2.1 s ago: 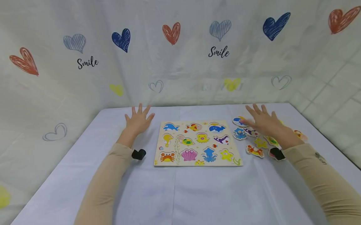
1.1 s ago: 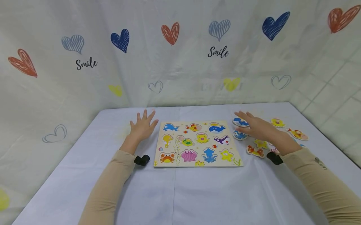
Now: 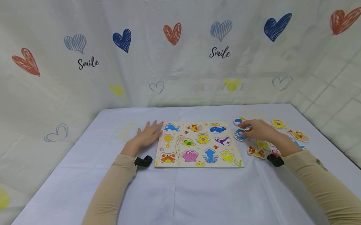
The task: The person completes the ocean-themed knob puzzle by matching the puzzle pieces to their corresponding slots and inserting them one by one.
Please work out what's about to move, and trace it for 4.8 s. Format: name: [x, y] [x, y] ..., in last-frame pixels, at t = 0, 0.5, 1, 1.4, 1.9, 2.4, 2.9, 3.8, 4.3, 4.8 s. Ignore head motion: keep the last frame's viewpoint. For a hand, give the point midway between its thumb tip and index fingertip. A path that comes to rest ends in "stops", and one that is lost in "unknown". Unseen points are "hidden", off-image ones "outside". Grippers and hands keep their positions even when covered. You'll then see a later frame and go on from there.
blue squid puzzle piece: [241, 135] [241, 135] [241, 135] [240, 135] [239, 134] [235, 135] [223, 142] [211, 155] stops
right hand: [244, 131] [243, 133] [245, 135] [246, 134] [244, 134] [238, 135] [227, 143] [215, 155] stops

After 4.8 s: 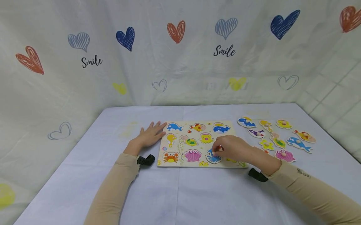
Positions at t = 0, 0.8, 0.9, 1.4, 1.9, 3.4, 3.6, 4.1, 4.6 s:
blue whale puzzle piece: [246, 122] [246, 122] [246, 122] [246, 122] hidden [245, 123] [245, 122] [243, 119] [235, 121]
right hand: [217, 155] [217, 155] [218, 154] [229, 136] [241, 121] [253, 122] [253, 122] [250, 119] [241, 121]

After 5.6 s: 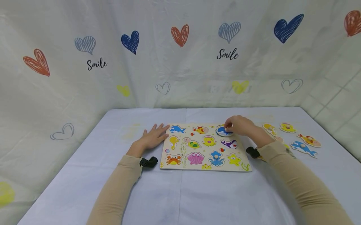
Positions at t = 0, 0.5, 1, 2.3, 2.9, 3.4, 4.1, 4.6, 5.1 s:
right hand: [231, 130] [228, 131] [228, 131] [228, 131] [230, 130] [236, 125] [257, 133] [266, 137] [266, 139]

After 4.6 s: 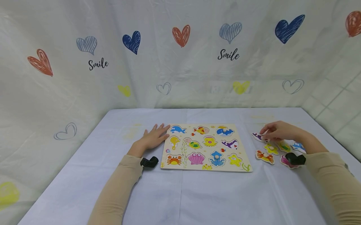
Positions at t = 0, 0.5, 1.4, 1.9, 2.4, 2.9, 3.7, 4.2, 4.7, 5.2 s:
purple shark puzzle piece: [260, 136] [260, 137] [258, 134] [246, 134] [235, 139] [230, 144] stops
right hand: [266, 137] [267, 139] [264, 137] [252, 138] [243, 142] [238, 147] [236, 147] stops

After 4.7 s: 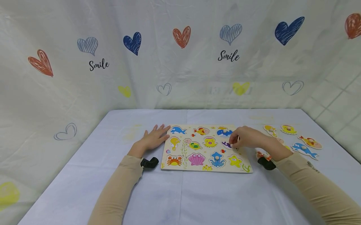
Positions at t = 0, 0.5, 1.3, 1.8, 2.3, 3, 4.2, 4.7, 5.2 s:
orange crab puzzle piece: [263, 156] [263, 156] [263, 156] [263, 156] [264, 158] [265, 155] [228, 147] [211, 147] [192, 150]
right hand: [235, 148] [235, 146] [250, 145] [266, 154] [270, 159] [269, 157] [232, 149] [215, 151] [196, 152]

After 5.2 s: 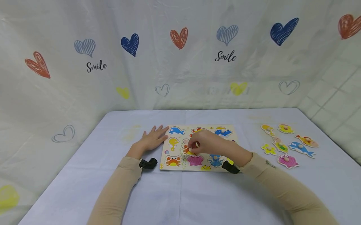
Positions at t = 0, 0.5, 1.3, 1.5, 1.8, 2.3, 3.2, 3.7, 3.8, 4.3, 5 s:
orange crab puzzle piece: [191, 150] [177, 158] [173, 161] stops
right hand: [195, 152] [181, 160] [176, 161] [175, 162] [175, 162] [176, 162] [195, 148] [225, 144] [232, 144] [260, 139] [276, 147]

